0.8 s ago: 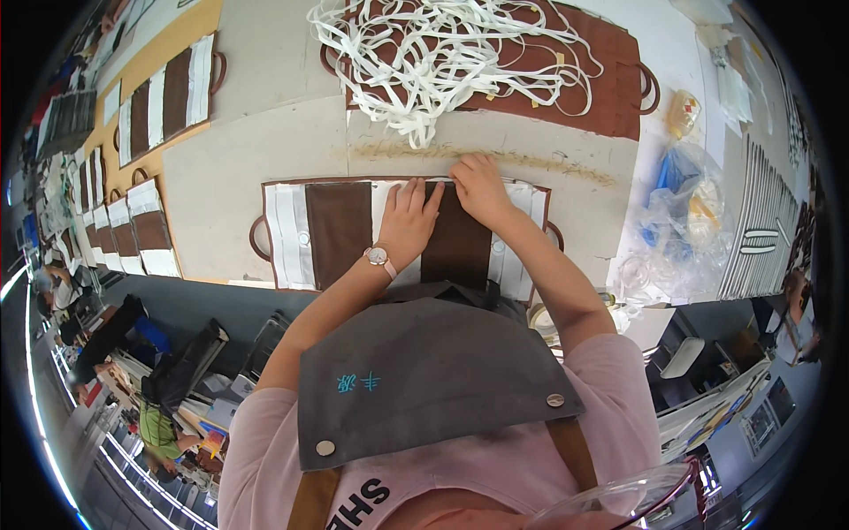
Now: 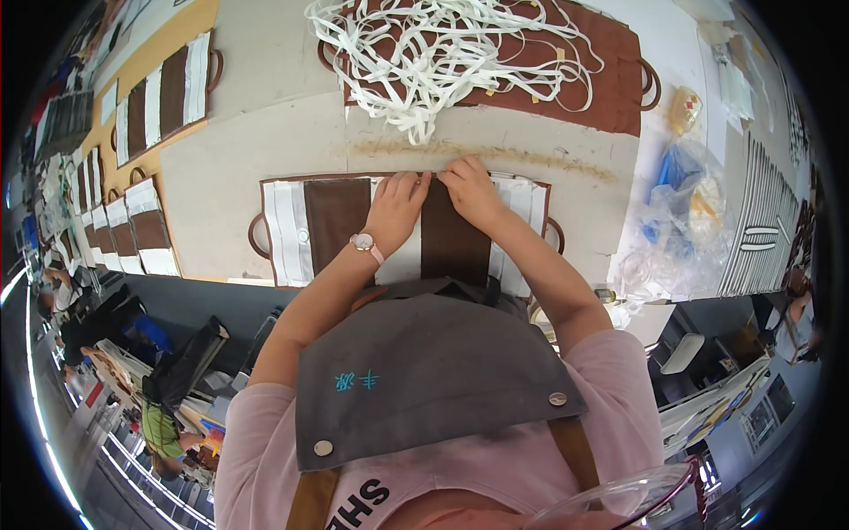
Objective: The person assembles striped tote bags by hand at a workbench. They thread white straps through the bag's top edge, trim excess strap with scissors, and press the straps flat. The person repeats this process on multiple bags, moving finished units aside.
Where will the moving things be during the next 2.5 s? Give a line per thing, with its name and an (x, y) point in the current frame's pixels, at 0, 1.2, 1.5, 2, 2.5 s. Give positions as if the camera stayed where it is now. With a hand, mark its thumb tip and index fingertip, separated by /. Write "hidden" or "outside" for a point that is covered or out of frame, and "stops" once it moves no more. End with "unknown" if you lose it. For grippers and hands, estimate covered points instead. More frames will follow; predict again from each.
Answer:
left hand: (417, 198)/(428, 171) (428, 212)/(428, 179) (425, 205)/(429, 178) (427, 204)/(436, 177) (450, 212)/(458, 181)
right hand: (450, 186)/(442, 180) (465, 186)/(458, 176) (463, 189)/(454, 179) (456, 193)/(450, 180) (470, 180)/(469, 174)

